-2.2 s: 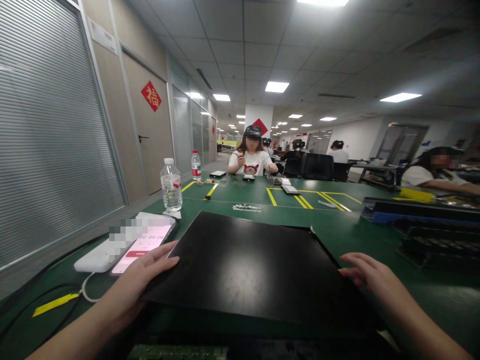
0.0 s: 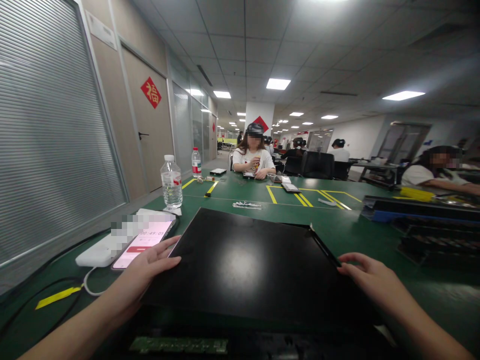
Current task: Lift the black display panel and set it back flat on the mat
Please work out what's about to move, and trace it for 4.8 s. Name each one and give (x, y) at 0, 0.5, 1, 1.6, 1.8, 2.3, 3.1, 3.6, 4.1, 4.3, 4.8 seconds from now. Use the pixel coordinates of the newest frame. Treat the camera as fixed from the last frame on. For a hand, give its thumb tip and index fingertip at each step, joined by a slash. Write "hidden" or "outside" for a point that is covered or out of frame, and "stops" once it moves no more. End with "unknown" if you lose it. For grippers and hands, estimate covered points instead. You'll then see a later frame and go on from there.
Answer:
left hand: (189, 254)/(185, 237) (183, 250)/(185, 237) (183, 268)/(183, 251) (184, 271)/(184, 256) (184, 270)/(185, 255) (184, 271)/(185, 255) (184, 271)/(183, 249) (166, 317)/(193, 269) (161, 322)/(196, 283) (160, 324)/(196, 287) (173, 311)/(195, 279)

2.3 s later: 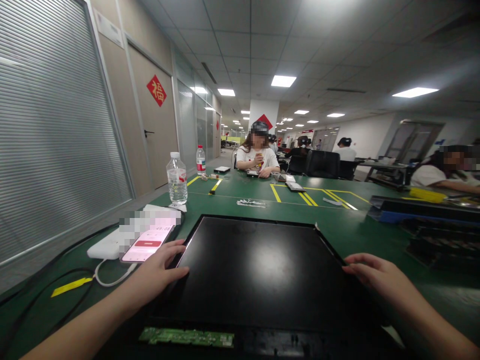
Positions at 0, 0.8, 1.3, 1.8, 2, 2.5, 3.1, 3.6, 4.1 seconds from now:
left hand: (190, 265)/(191, 251) (191, 265)/(189, 244) (173, 309)/(198, 264) (169, 314)/(202, 278) (168, 315)/(202, 282) (180, 304)/(201, 273) (179, 259)/(186, 251) (174, 262)/(188, 253) (171, 261)/(188, 252)
right hand: (349, 265)/(346, 264) (349, 264)/(346, 266) (350, 265)/(346, 266) (351, 266)/(345, 267) (352, 265)/(345, 267) (350, 265)/(346, 267) (351, 262)/(346, 263) (349, 273)/(341, 267) (354, 275)/(343, 271)

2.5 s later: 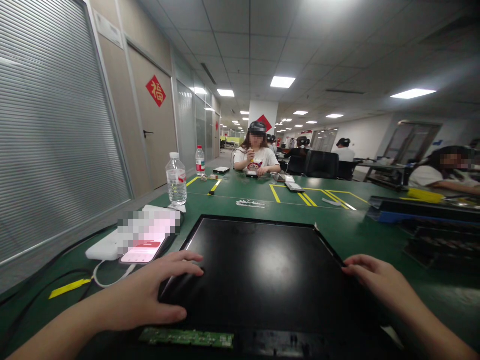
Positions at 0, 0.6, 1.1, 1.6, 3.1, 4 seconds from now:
left hand: (179, 305)/(201, 274) (178, 260)/(186, 252) (174, 263)/(188, 254) (171, 261)/(187, 253) (183, 255)/(184, 238) (186, 248)/(182, 232)
right hand: (349, 265)/(345, 268) (350, 263)/(345, 264) (348, 273)/(340, 267) (353, 275)/(342, 272) stops

